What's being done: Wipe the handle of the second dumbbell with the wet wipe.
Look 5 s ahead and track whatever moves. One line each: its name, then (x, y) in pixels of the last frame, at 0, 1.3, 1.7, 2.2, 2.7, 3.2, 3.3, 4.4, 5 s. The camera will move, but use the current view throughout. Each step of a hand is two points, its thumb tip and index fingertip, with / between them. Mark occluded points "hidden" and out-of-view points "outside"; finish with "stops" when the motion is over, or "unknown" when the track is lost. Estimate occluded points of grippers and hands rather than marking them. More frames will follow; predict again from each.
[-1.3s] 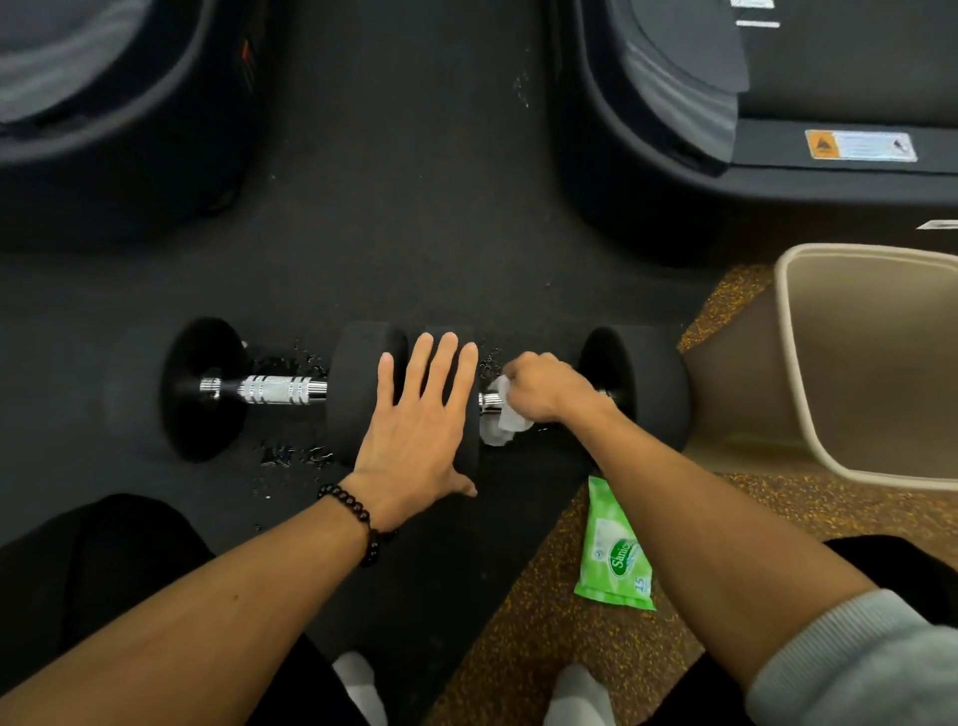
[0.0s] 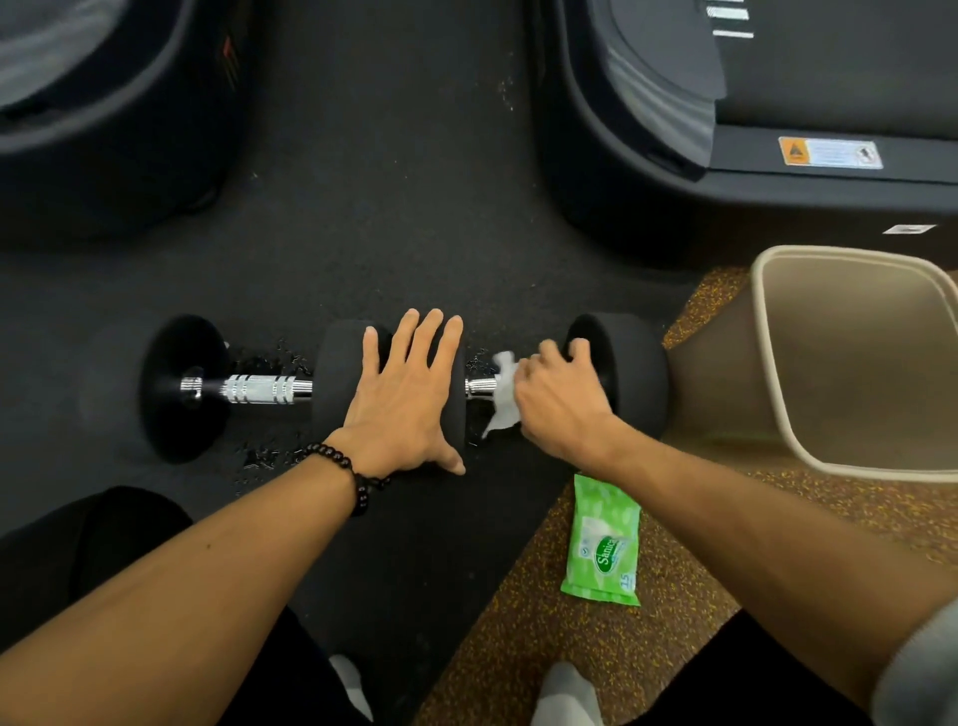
white wet wipe: (504, 394) (525, 374) (511, 404) (524, 366) (488, 402) (486, 383) (488, 397) (510, 365) (547, 358)
right hand: (529, 401)/(531, 376) (499, 409)/(530, 380) (543, 389)/(545, 368) (531, 399)/(537, 368) (514, 404)/(508, 378) (498, 387)/(489, 375) (500, 393)/(487, 385) (537, 427)/(506, 357) (517, 403)/(549, 349)

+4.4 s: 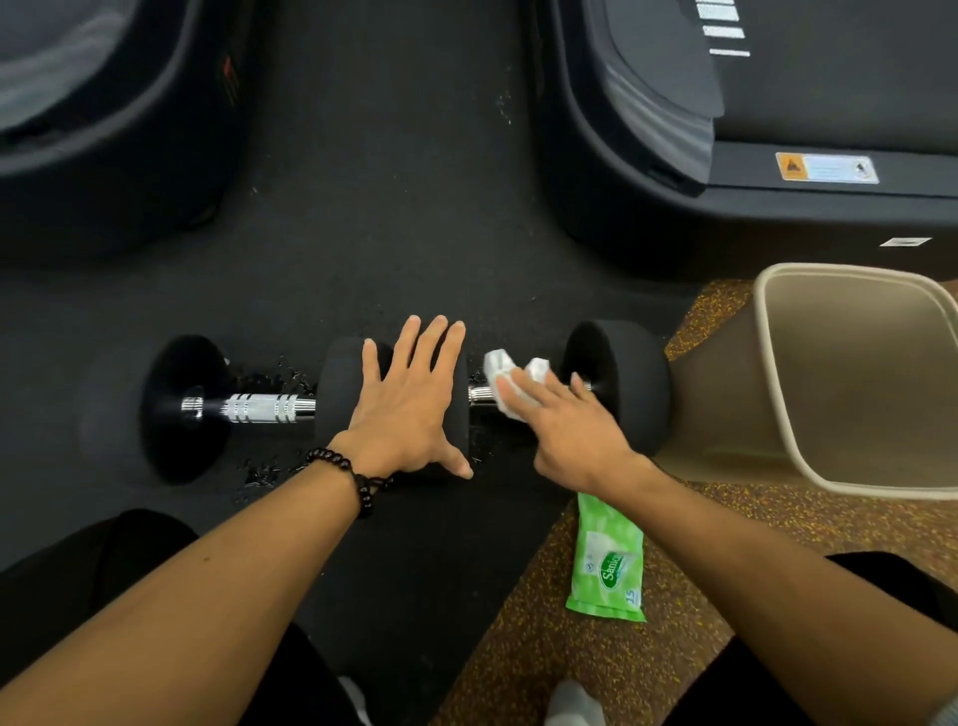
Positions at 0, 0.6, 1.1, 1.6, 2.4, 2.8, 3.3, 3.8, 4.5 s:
white wet wipe: (512, 380) (549, 373) (526, 382) (503, 391) (487, 375) (483, 344) (506, 321) (547, 322) (626, 252)
black dumbbell with chrome handle: (527, 394) (527, 394) (527, 394) (527, 394) (524, 376) (521, 348) stops
left hand: (474, 470)/(455, 318) (473, 471)/(455, 317) (473, 470)/(455, 317) (473, 466)/(455, 313) (469, 432)/(447, 305) (468, 337)/(450, 273) (461, 307)/(443, 256) (461, 301)/(443, 253) (479, 298)/(464, 247)
right hand: (539, 443)/(508, 373) (520, 419)/(551, 365) (549, 387)/(549, 379) (521, 408)/(515, 378) (505, 409)/(491, 369) (505, 391)/(485, 349) (519, 356)/(525, 316) (542, 390)/(552, 348) (663, 250)/(660, 278)

